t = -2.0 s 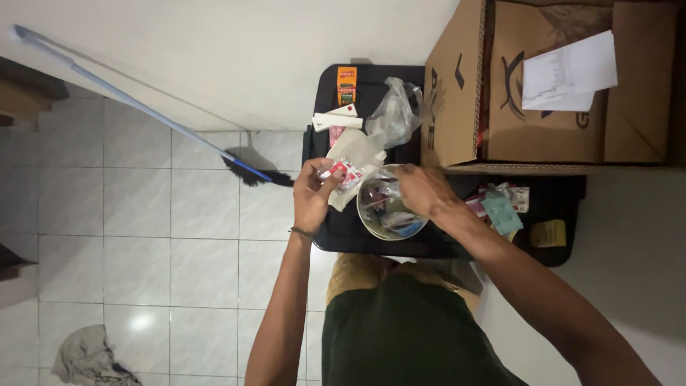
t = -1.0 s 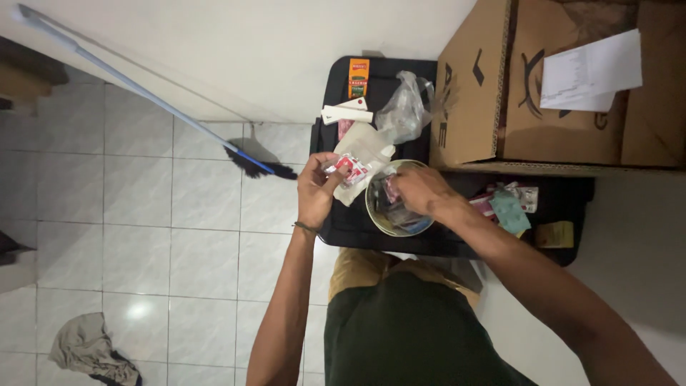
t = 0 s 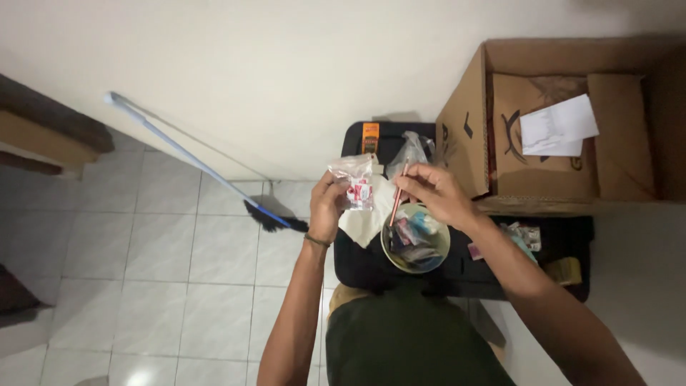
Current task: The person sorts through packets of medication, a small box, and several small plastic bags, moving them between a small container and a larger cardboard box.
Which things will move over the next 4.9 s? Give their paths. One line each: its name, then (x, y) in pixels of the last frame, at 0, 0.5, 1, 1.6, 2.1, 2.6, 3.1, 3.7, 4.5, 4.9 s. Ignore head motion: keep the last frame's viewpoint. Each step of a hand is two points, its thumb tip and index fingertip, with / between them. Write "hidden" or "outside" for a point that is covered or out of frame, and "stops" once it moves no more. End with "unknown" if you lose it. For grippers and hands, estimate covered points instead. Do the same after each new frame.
zip bag with red and white medicine packets: (356, 186) (359, 173) (337, 185) (342, 185) (366, 163) (367, 161) (372, 152) (349, 168) (358, 176) (360, 175)
thin red pencil: (398, 197) (396, 189) (364, 228) stops
left hand: (344, 184)/(352, 174) (346, 162)/(349, 174) (322, 174)/(321, 188) (327, 171)/(330, 182) (338, 166)/(348, 166) (344, 165)/(353, 165) (352, 164)/(352, 150) (297, 152)/(355, 164) (322, 157)/(359, 159) (322, 156)/(362, 159)
right hand: (400, 182)/(397, 186) (395, 179)/(399, 183) (361, 219)/(363, 206) (365, 170)/(360, 173) (376, 161)/(372, 158) (379, 155)/(373, 149) (367, 172)/(378, 154) (365, 169)/(365, 157) (370, 164)/(369, 161) (375, 163)/(375, 162)

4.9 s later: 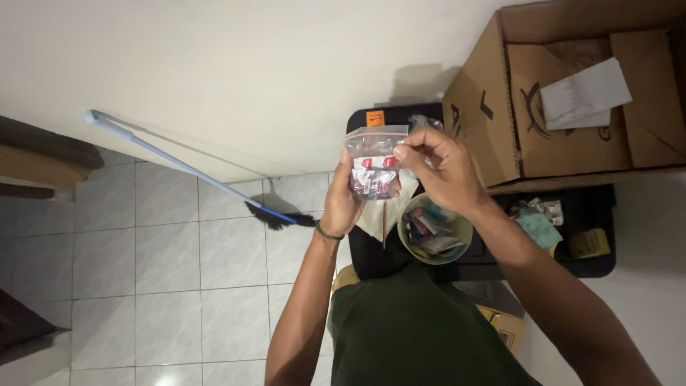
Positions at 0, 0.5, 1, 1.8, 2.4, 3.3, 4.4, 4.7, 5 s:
zip bag with red and white medicine packets: (376, 166) (380, 172) (360, 169) (366, 168) (364, 176) stops
round pale green container: (434, 228) (434, 228) (434, 228) (437, 228) (430, 207) (438, 247) (435, 241) stops
small clear bag with light blue contents: (445, 208) (445, 208) (445, 208) (440, 201) (436, 196) (424, 199) (418, 193) stops
left hand: (342, 152)/(384, 151) (362, 155)/(380, 170) (352, 163)/(356, 169) (374, 171)/(364, 158) (401, 201)/(402, 183) (403, 237)/(405, 217) (403, 241)/(399, 225) (422, 230)/(411, 216) (426, 223)/(426, 230)
right hand: (399, 154)/(399, 154) (417, 152)/(416, 139) (447, 197)/(447, 192) (442, 220)/(440, 218) (449, 202)/(455, 198) (435, 192)/(430, 191) (421, 231)/(423, 230) (436, 218)/(434, 215) (443, 216)/(439, 213)

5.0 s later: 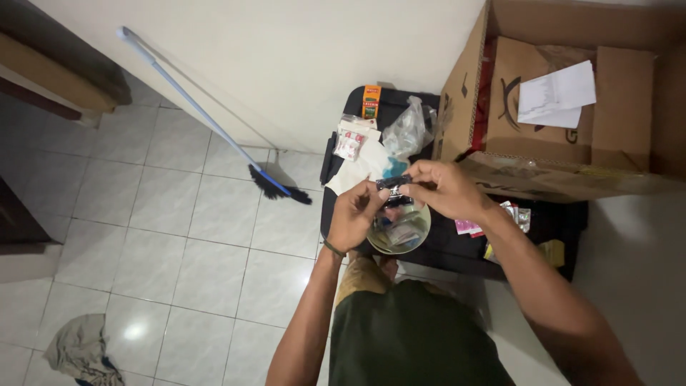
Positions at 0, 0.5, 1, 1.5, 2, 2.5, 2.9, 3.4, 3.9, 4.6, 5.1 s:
small black packet with white print: (394, 191) (363, 192) (330, 231) (342, 220) (342, 220) (342, 220) (342, 220) (342, 220) (342, 220) (342, 220) hidden
small bright blue packet: hidden hidden hidden hidden hidden hidden hidden (383, 189) (370, 181) (353, 193) (341, 225)
left hand: (385, 194)/(384, 201) (359, 195)/(352, 204) (325, 230)/(322, 232) (336, 206)/(328, 210) (365, 208)/(361, 205) (364, 207)/(359, 204) (362, 207)/(358, 206) (370, 192)/(367, 193) (359, 179)/(370, 186) (339, 197)/(341, 196) (332, 224)/(327, 221)
right hand: (405, 192)/(402, 188) (394, 202)/(393, 196) (396, 215)/(388, 212) (380, 221)/(377, 212) (393, 222)/(389, 208) (393, 220)/(389, 199) (393, 216)/(394, 212) (393, 192)/(396, 189) (387, 184)/(385, 177) (372, 186)/(373, 185) (397, 205)/(397, 209)

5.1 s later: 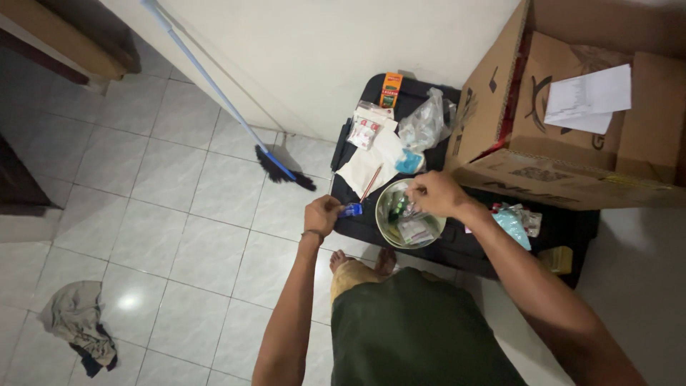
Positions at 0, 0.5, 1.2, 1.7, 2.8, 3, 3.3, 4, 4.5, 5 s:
small bright blue packet: (350, 210) (367, 220) stops
small dark round object: hidden hidden hidden hidden (420, 169) (420, 168) (419, 170) (427, 184) hidden hidden
left hand: (342, 208)/(338, 204) (361, 184)/(357, 183) (376, 199)/(375, 193) (378, 201)/(376, 196) (406, 190)/(411, 175) (399, 183)/(410, 175) (403, 184)/(409, 177) (387, 182)/(387, 179) (380, 197)/(379, 189) (380, 197)/(378, 191)
right hand: (412, 195)/(411, 199) (395, 225)/(395, 214) (395, 211)/(395, 198) (396, 213)/(399, 210) (430, 169)/(424, 155) (429, 168)/(424, 155) (428, 170)/(424, 158) (422, 187)/(418, 176) (407, 213)/(398, 204) (403, 214)/(400, 205)

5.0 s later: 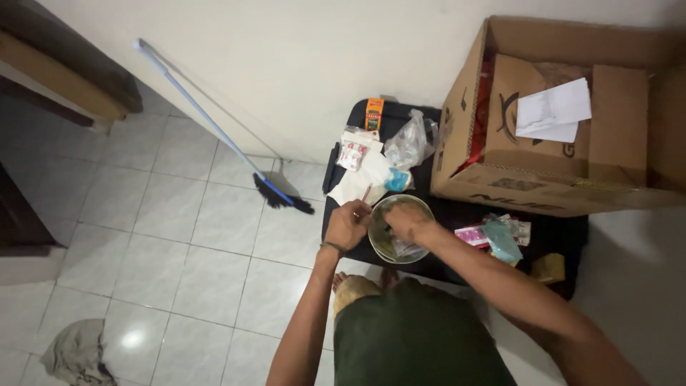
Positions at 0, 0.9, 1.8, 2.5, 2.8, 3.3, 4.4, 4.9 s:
silver blister pack: hidden (396, 222) hidden (418, 225) stops
zip bag with green and white sachet: hidden hidden hidden (397, 198) (399, 191) (404, 186) (504, 238) (499, 249)
left hand: (370, 216)/(368, 210) (370, 214)/(369, 208) (373, 214)/(371, 205) (386, 206)/(385, 203) (386, 193)/(391, 195) (388, 185)/(395, 190) (490, 231)/(499, 232) (413, 192)/(413, 187)
right hand: (395, 231)/(392, 222) (408, 218)/(407, 214) (392, 227)/(393, 220) (404, 196)/(406, 200) (410, 189)/(408, 192) (424, 202)/(420, 199) (522, 246)/(520, 239) (453, 233)/(450, 227)

